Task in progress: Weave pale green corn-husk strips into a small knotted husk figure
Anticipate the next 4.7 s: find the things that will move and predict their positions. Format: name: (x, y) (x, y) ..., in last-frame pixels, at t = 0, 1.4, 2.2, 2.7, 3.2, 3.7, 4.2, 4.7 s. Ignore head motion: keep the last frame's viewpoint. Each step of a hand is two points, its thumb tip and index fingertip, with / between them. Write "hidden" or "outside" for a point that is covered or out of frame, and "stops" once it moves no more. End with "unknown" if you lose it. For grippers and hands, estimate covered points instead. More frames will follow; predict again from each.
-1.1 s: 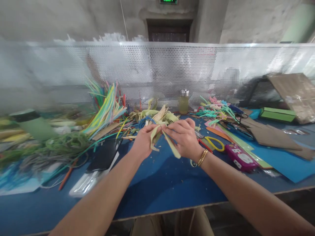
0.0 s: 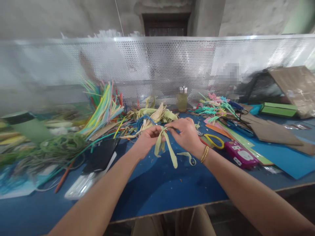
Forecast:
pale green woven corn-husk figure: (164, 130) (162, 133) (160, 133) (164, 136) (165, 146) (165, 136) stops
left hand: (167, 140)/(164, 134) (168, 134)/(164, 135) (165, 132)/(161, 133) (169, 137)/(167, 137) (169, 148)/(167, 148) (169, 144)/(166, 144) (166, 141)/(165, 140) (166, 140)/(166, 138)
right hand: (169, 128)/(166, 129) (167, 130)/(166, 130) (166, 134)/(163, 138) (171, 125)/(167, 124) (165, 147)/(166, 147) (168, 135)/(169, 133) (173, 128)/(170, 126) (172, 127)/(170, 126)

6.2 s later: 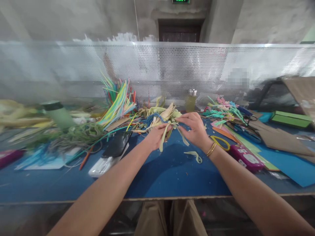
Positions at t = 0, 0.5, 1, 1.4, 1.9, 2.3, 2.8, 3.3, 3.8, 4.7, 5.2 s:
left hand: (173, 127)/(171, 126) (175, 127)/(171, 128) (175, 127)/(172, 126) (169, 119)/(172, 128) (173, 124)/(171, 124) (174, 125)/(173, 124) (176, 126)/(174, 124) (176, 125)/(175, 124) (175, 124)/(173, 126) (167, 121)/(167, 122) (172, 123)/(168, 125)
right hand: (180, 127)/(175, 120) (177, 128)/(174, 125) (176, 127)/(177, 125) (180, 124)/(180, 127) (177, 127)/(175, 127) (178, 125)/(174, 127) (177, 124)/(175, 130) (180, 125)/(181, 129) (178, 125)/(179, 129) (180, 125)/(179, 128) (175, 128)/(174, 129)

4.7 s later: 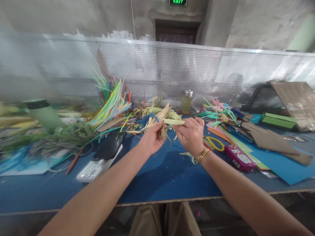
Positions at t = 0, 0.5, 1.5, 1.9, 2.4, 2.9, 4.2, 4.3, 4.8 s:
pale green woven corn-husk figure: (165, 127) (165, 127) (167, 128) (169, 128) (171, 126) (170, 128) (170, 128) (171, 128) (172, 123)
left hand: (163, 122)/(163, 123) (168, 124)/(164, 126) (171, 127)/(168, 127) (171, 125)/(167, 128) (171, 125)/(169, 130) (171, 125)/(167, 131) (171, 126)/(169, 129) (171, 125)/(169, 129) (173, 127)/(173, 129)
right hand: (176, 126)/(175, 129) (171, 129)/(171, 130) (170, 130)/(170, 122) (171, 129)/(169, 125) (176, 127)/(171, 124) (176, 131)/(168, 126) (174, 130)/(172, 129) (174, 130)/(172, 130) (175, 126)/(177, 128)

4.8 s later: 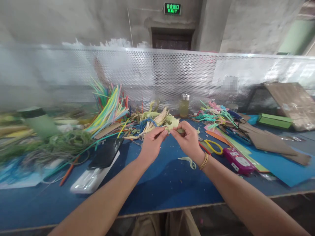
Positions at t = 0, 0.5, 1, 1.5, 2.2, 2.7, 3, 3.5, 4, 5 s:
pale green woven corn-husk figure: (169, 128) (171, 128) (165, 127) (163, 127) (166, 129) (167, 134) (165, 132) (170, 135) (168, 136) (170, 132)
left hand: (169, 132)/(170, 134) (170, 133)/(167, 132) (165, 129)/(161, 129) (162, 127)/(160, 128) (166, 130)/(165, 131) (167, 131)/(164, 134) (165, 130)/(163, 135) (169, 136)/(167, 139) (167, 138)/(164, 141) (171, 134)/(169, 134)
right hand: (172, 131)/(174, 133) (170, 131)/(171, 134) (180, 125)/(180, 123) (185, 123)/(184, 117) (172, 132)/(169, 132) (170, 139)/(169, 139) (172, 136)/(168, 137) (171, 134)/(170, 135) (167, 137)/(168, 135) (169, 131)/(172, 131)

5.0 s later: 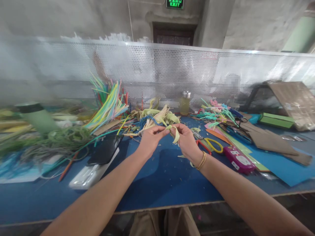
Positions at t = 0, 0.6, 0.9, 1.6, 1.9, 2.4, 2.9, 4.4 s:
pale green woven corn-husk figure: (171, 129) (165, 129) (163, 128) (163, 131) (163, 131) (163, 133) (167, 132) (167, 132)
left hand: (171, 132)/(169, 132) (162, 127)/(159, 132) (161, 127)/(159, 128) (162, 129)/(159, 130) (163, 131)/(161, 132) (164, 132)/(161, 134) (168, 134)/(163, 136) (168, 135)/(165, 138)
right hand: (169, 128)/(172, 129) (166, 132)/(168, 130) (170, 131)/(171, 129) (170, 131)/(169, 125) (172, 133)/(163, 135) (168, 136)/(164, 137) (167, 131)/(172, 131) (168, 130)/(171, 132)

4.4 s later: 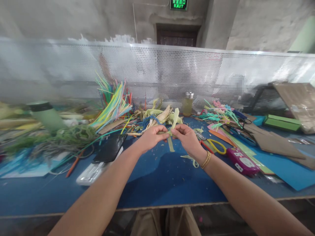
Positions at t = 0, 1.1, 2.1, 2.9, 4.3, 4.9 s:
pale green woven corn-husk figure: (170, 132) (170, 128) (169, 128) (171, 129) (166, 127) (169, 129)
left hand: (171, 135)/(169, 137) (170, 128)/(168, 129) (169, 127)/(167, 129) (170, 128)/(169, 131) (168, 126)/(166, 131) (170, 128)/(166, 134)
right hand: (171, 130)/(174, 132) (175, 128)/(178, 129) (176, 129)/(177, 128) (176, 128)/(178, 130) (177, 127)/(173, 124) (174, 130)/(170, 126)

